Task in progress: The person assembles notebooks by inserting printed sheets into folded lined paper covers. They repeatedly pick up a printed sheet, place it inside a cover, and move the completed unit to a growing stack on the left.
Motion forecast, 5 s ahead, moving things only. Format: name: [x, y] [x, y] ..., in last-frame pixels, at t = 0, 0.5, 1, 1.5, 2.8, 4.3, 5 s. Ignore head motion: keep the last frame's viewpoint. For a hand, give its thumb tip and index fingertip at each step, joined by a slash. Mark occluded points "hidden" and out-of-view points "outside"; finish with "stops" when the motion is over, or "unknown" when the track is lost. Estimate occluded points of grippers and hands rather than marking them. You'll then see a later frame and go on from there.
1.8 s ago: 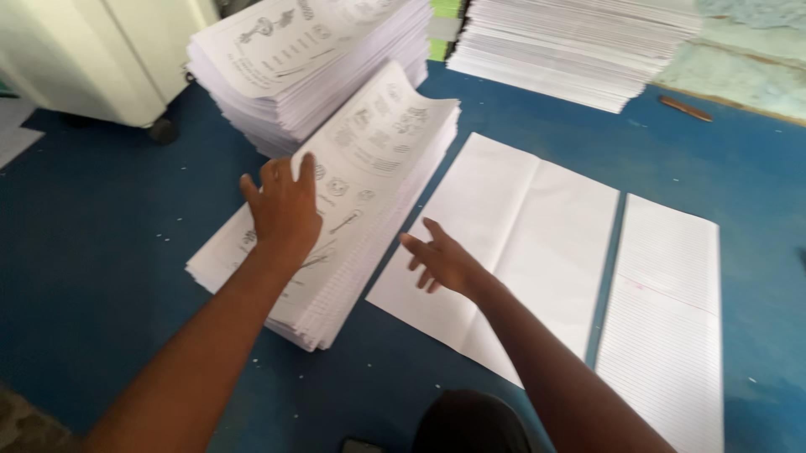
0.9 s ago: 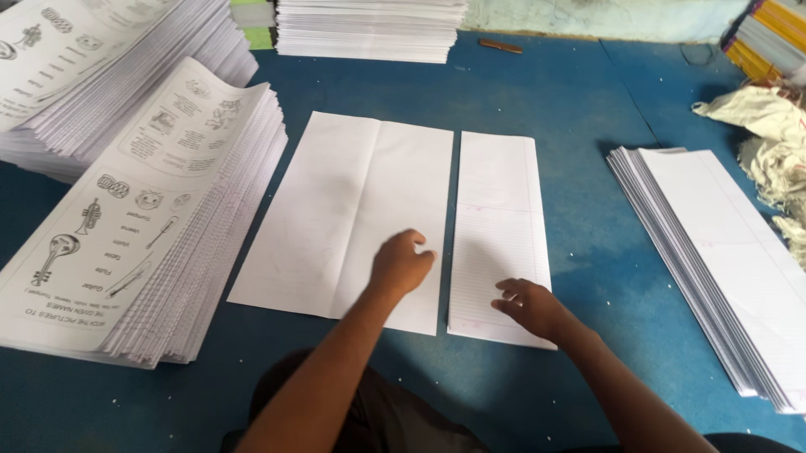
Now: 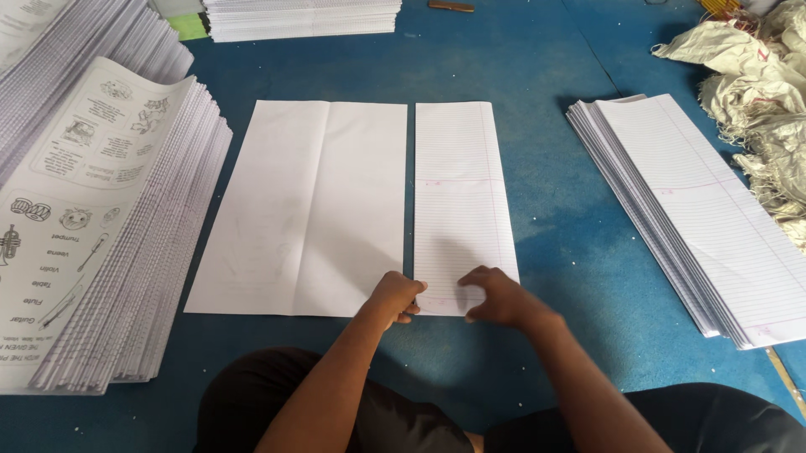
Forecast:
folded lined paper sheets: [461, 205] [460, 205] [460, 205] [463, 206] [516, 201] [512, 209] [510, 205]
left hand: [424, 285]/[419, 294] [426, 282]/[417, 286] [430, 274]/[420, 287] [421, 258]/[415, 272] [430, 262]/[424, 275] [417, 255]/[424, 264] [420, 263]/[428, 268]
right hand: [470, 323]/[461, 285] [517, 318]/[506, 271] [509, 311]/[506, 268] [463, 300]/[466, 265] [618, 250]/[614, 247] [534, 266]/[558, 243] [475, 312]/[478, 282]

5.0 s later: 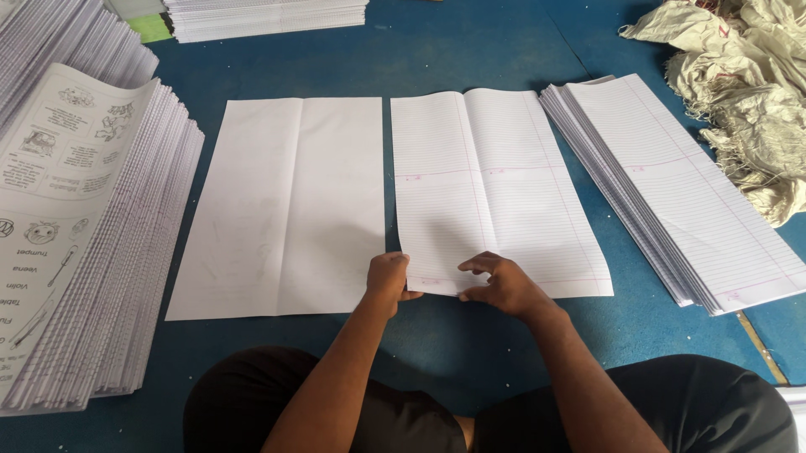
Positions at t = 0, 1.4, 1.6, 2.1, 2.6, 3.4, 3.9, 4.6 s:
folded lined paper sheets: [489, 193] [485, 204] stops
folded lined paper sheets: [678, 182] [678, 182] [678, 182] [676, 180] [672, 185] [658, 188] [644, 192] [642, 174]
left hand: [404, 256]/[413, 261] [406, 261]/[403, 274] [404, 263]/[400, 281] stops
right hand: [461, 300]/[463, 271] [627, 229]/[636, 226] [655, 245]/[671, 236] [669, 247]/[674, 244] [645, 238]/[659, 241] [670, 240]/[734, 256] [656, 242]/[707, 265] [667, 221]/[671, 215]

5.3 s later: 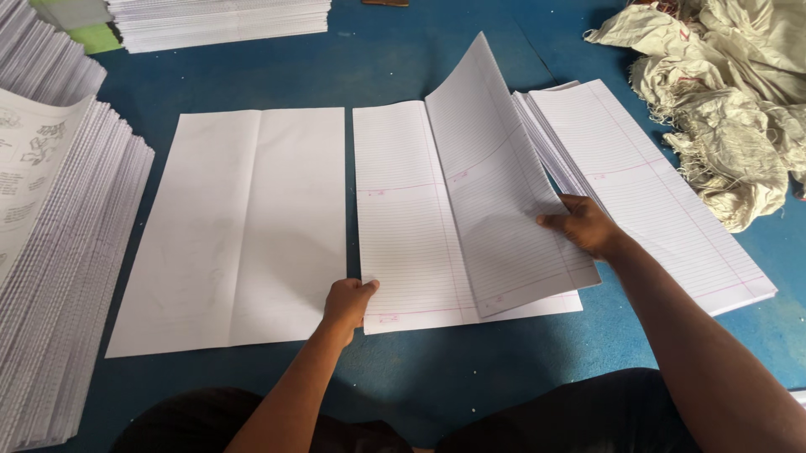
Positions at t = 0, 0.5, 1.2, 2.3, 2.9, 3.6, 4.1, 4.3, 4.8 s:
folded lined paper sheets: [428, 216] [428, 216] [422, 215] [402, 219] stops
folded lined paper sheets: [506, 195] [506, 198] [507, 201] [518, 206] [508, 211] [498, 205] [491, 210] stops
left hand: [376, 282]/[374, 298] [377, 283]/[375, 297] [387, 270]/[382, 288] [476, 230]/[503, 251] [478, 275]/[466, 256] [458, 256]/[468, 262] [468, 272]/[462, 277] [468, 270]/[462, 280] [466, 276]/[458, 281]
right hand: [539, 219]/[543, 212] [539, 227]/[548, 217] [540, 230]/[551, 217] [535, 238]/[542, 231] [537, 235]/[531, 229] [539, 230]/[528, 226] [534, 229]/[530, 237] [552, 207]/[542, 225] [517, 245]/[527, 247]

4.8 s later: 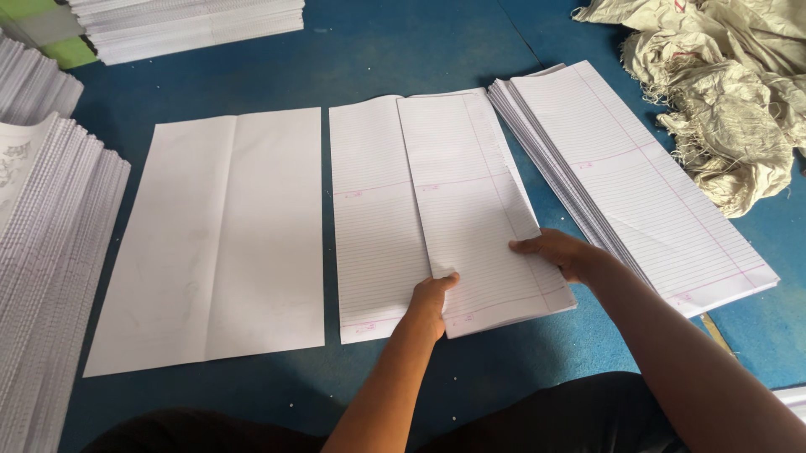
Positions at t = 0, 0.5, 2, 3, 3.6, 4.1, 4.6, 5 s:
folded lined paper sheets: [476, 210] [470, 206] [477, 207] [483, 206] [482, 206] [482, 207] [471, 196] [389, 206]
printed picture sheet with blank back: [220, 234] [220, 234] [234, 234] [241, 235] [238, 233] [235, 234] [233, 236] [223, 238]
left hand: [456, 275]/[450, 279] [422, 260]/[424, 258] [169, 310]/[148, 315] [135, 321]/[123, 327] [144, 314]/[125, 311] [138, 311]/[129, 317] [165, 282]/[165, 283] [195, 266]/[196, 274]
right hand: [505, 241]/[518, 241] [490, 234]/[506, 229] [503, 258]/[513, 249] [511, 258]/[524, 250] [509, 257]/[523, 250] [507, 257]/[522, 250] [502, 241]/[518, 233] [413, 248]/[431, 239]

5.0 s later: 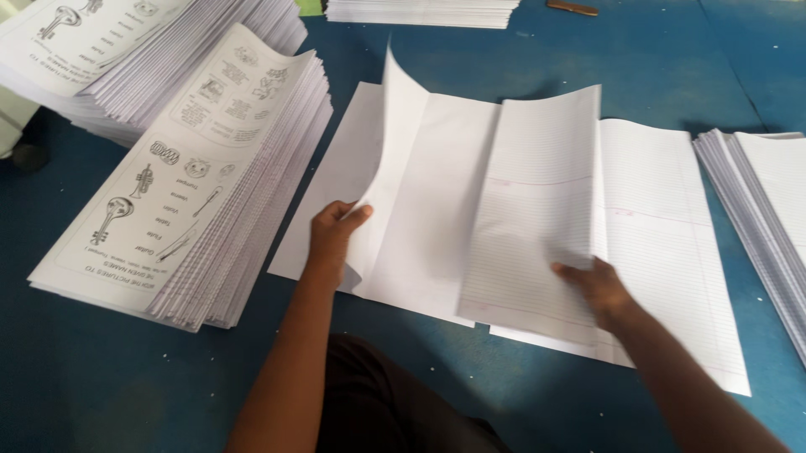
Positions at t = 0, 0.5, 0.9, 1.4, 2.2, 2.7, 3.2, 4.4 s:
folded lined paper sheets: [539, 216] [470, 212] [475, 239] [453, 206] [454, 206] [453, 204] [452, 202] [487, 178]
printed picture sheet with blank back: [401, 195] [426, 171] [444, 176] [450, 201] [451, 201] [451, 199] [449, 198] [485, 175]
left hand: [371, 211]/[366, 218] [409, 221]/[408, 230] [435, 236]/[434, 243] [392, 214]/[394, 230] [392, 252]/[395, 257] [402, 249]/[407, 256] [409, 256]/[406, 256] [432, 232]/[439, 236]
right hand: [554, 265]/[567, 263] [483, 253]/[491, 249] [468, 253]/[474, 250] [481, 254]/[475, 245] [479, 251]/[477, 248] [480, 248]/[474, 250] [486, 237]/[478, 257] [522, 238]/[518, 223]

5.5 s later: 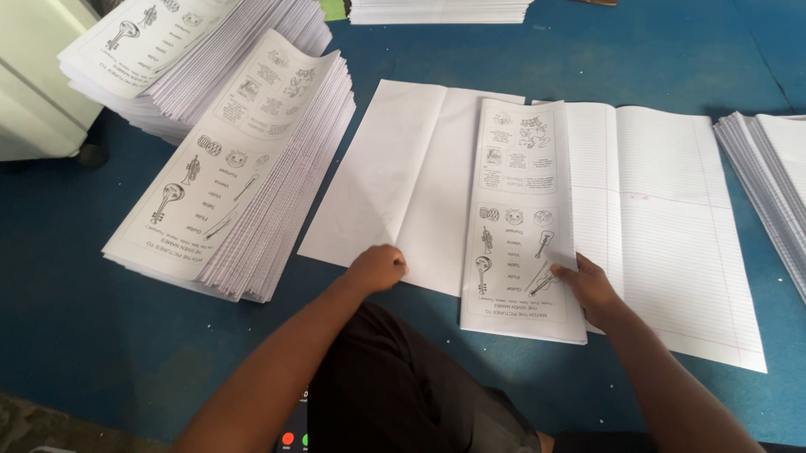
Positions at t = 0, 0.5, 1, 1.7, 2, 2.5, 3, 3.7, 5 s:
folded lined paper sheets: [521, 216] [520, 216] [516, 152] [576, 95] [575, 103] [580, 115] [573, 112] [545, 107] [263, 156]
printed picture sheet with blank back: [519, 216] [518, 216] [514, 152] [573, 95] [572, 103] [577, 115] [570, 112] [542, 107] [260, 154]
left hand: [406, 270]/[402, 273] [444, 245]/[447, 252] [467, 177]/[474, 178] [494, 144]/[506, 137] [484, 172]/[494, 166] [484, 212]/[492, 206] [476, 217]/[483, 210] [456, 202]/[461, 192] [209, 195]/[204, 193]
right hand: [554, 266]/[555, 257] [550, 264]/[550, 254] [555, 234]/[546, 226] [605, 138]/[606, 112] [591, 160]/[595, 137] [563, 218]/[559, 206] [552, 218]/[551, 211] [528, 236]/[530, 229] [256, 223]/[280, 206]

